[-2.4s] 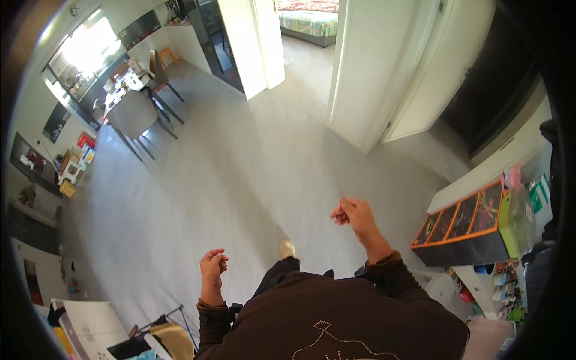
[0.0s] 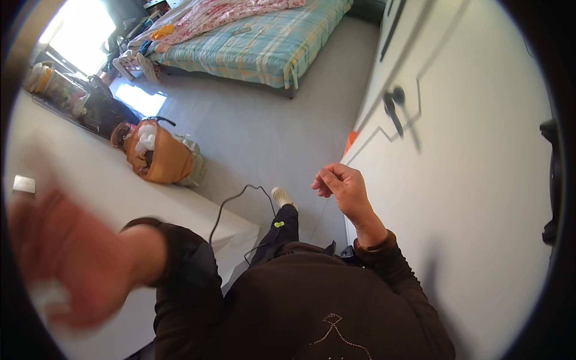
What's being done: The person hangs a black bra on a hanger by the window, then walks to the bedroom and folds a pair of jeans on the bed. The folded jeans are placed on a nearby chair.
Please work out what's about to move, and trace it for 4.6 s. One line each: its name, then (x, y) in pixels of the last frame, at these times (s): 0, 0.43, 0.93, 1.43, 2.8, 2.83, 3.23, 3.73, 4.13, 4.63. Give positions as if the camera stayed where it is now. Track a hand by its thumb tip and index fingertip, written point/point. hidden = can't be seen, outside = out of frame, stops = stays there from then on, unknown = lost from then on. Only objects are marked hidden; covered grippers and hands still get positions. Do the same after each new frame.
smartphone in pale green case: (241, 31) (241, 31) (241, 31) (241, 31) (240, 31) (238, 29) (213, 5) (197, 1) (185, 4) (185, 2)
left hand: (72, 227)/(71, 160) (230, 106)/(233, 102) (188, 142)/(191, 144) (176, 112)/(178, 114) (169, 61)/(170, 66) (169, 61)/(170, 65) (169, 57)/(171, 60) (151, 82)/(153, 84) (148, 81)/(150, 84) (145, 73)/(147, 76)
right hand: (325, 172)/(320, 179) (321, 99)/(319, 105) (301, 64)/(303, 67) (259, 48)/(265, 49) (245, 38)/(248, 39) (244, 36)/(246, 38) (224, 10)/(223, 13) outside/(207, 3) (202, 1)/(195, 6) (200, 1)/(193, 7)

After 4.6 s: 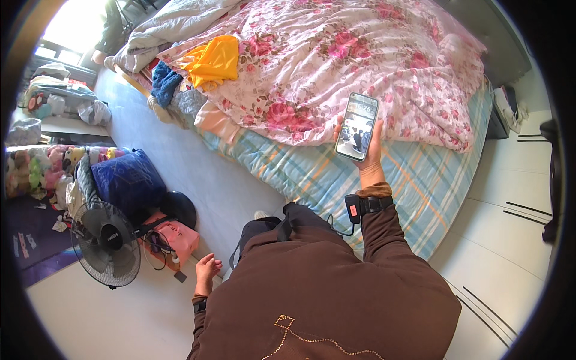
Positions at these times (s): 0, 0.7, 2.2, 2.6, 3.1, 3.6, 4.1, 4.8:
white quilt: (171, 27) (171, 27) (171, 27) (171, 27) (171, 27) (171, 27) (171, 27) (168, 12)
left hand: (212, 258)/(214, 254) (206, 241)/(208, 238) (138, 194)/(141, 190) (127, 181)/(130, 178) (123, 145)/(127, 143) (108, 155)/(111, 154) (104, 156)/(108, 155) (87, 130)/(90, 130)
right hand: (384, 120)/(349, 111) (382, 157)/(376, 156) (215, 85)/(235, 65) (216, 78)/(222, 78) (207, 76)/(215, 75) (162, 82)/(169, 74) (139, 85)/(146, 80) (139, 53)/(152, 45)

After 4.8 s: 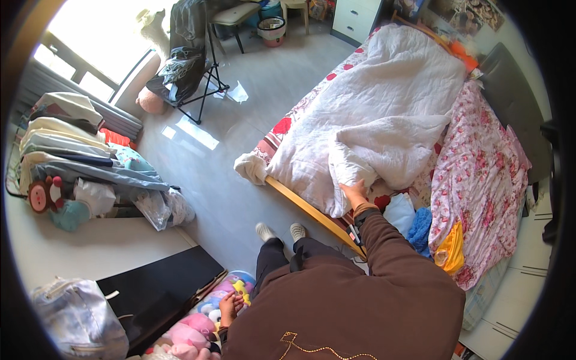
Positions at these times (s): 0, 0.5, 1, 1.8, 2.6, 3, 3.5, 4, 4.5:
white quilt: (369, 117) (370, 125) (378, 145) (388, 111) stops
dark blue jeans: (187, 18) (187, 18) (187, 18) (187, 18) (187, 18) (187, 18) (187, 18) (194, 8) (191, 9)
left hand: (233, 294)/(233, 290) (193, 256)/(195, 253) (223, 231)/(226, 228) (174, 254)/(177, 252) (146, 148)/(148, 147) (161, 83)/(164, 83) (181, 53)/(178, 56) (190, 25)/(189, 27) (199, 18)/(201, 21)
right hand: (340, 186)/(364, 180) (381, 181)/(377, 182) (381, 272)/(378, 271) (247, 161)/(247, 162) (263, 126)/(264, 128) (278, 143)/(278, 147) (268, 93)/(268, 96) (255, 58)/(257, 63) (240, 18)/(241, 23)

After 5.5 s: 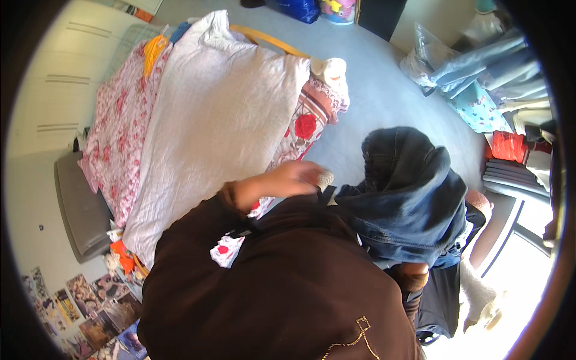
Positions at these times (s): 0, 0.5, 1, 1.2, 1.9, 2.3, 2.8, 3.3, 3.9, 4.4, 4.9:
dark blue jeans: (405, 198) (368, 188) (322, 165) (316, 158) (255, 136) (252, 138) (167, 123) (189, 118) (248, 73) (272, 108) (272, 108)
left hand: (312, 191)/(323, 175) (228, 267)/(228, 259) (275, 197)/(285, 169) (254, 187)/(267, 164) (174, 154)/(174, 138) (159, 186)/(159, 161) unknown
right hand: (428, 237)/(425, 229) (382, 192)/(376, 185) (330, 190)/(329, 179) (314, 171)/(317, 159) (279, 196)/(285, 184) (282, 240)/(291, 231) (233, 228)/(244, 214) (275, 246)/(275, 244) (288, 224)/(306, 207) (254, 308)/(253, 304) (296, 291)/(297, 289)

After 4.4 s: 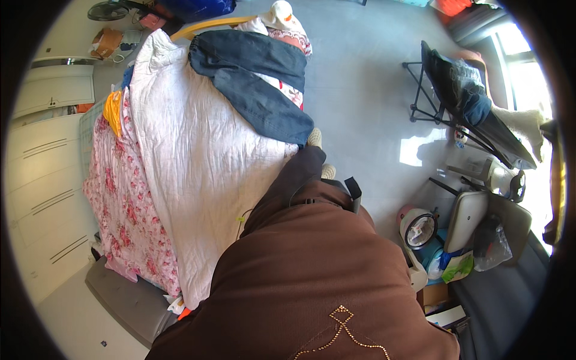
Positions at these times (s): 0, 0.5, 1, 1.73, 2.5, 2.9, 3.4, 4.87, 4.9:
dark blue jeans: (248, 76) (248, 76) (249, 77) (248, 95) (240, 123) (241, 121) (233, 125) (247, 108) (244, 108)
left hand: (232, 272)/(232, 273) (196, 255)/(202, 262) (194, 133)/(192, 133) (211, 81)/(220, 78) (194, 152)/(195, 145) (201, 100)/(206, 99) (189, 147)/(191, 136) (193, 122)/(193, 122) (194, 123)/(197, 125)
right hand: (360, 274)/(356, 273) (388, 226)/(388, 224) (299, 128)/(304, 114) (313, 192)/(322, 186) (354, 191)/(354, 186) (323, 170)/(321, 162) (309, 112)/(306, 91) (290, 142)/(298, 131) (286, 147)/(295, 134)

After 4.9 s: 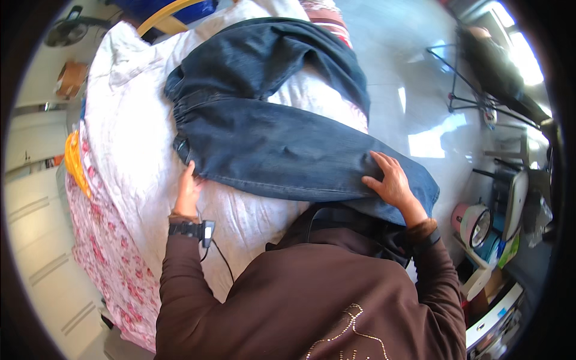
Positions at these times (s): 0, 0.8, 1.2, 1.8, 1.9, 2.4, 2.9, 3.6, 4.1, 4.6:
dark blue jeans: (270, 124) (237, 159) (258, 133) (295, 156) (291, 160) (276, 176) (279, 174) (258, 126) (236, 148) (246, 133)
left hand: (192, 162)/(196, 164) (165, 210)/(163, 211) (274, 60)/(275, 51) (298, 143)/(303, 132) (283, 170)/(287, 156) (263, 209)/(269, 194) (245, 168)/(255, 147) (157, 82)/(159, 72) (170, 191)/(160, 187) (245, 133)/(249, 116)
right hand: (369, 178)/(376, 155) (346, 211)/(341, 210) (355, 168)/(355, 166) (360, 160)/(360, 159) (361, 158)/(360, 155) (361, 126)/(370, 113) (498, 148)/(504, 135) (490, 61)/(493, 55) (399, 169)/(404, 165) (358, 128)/(361, 119)

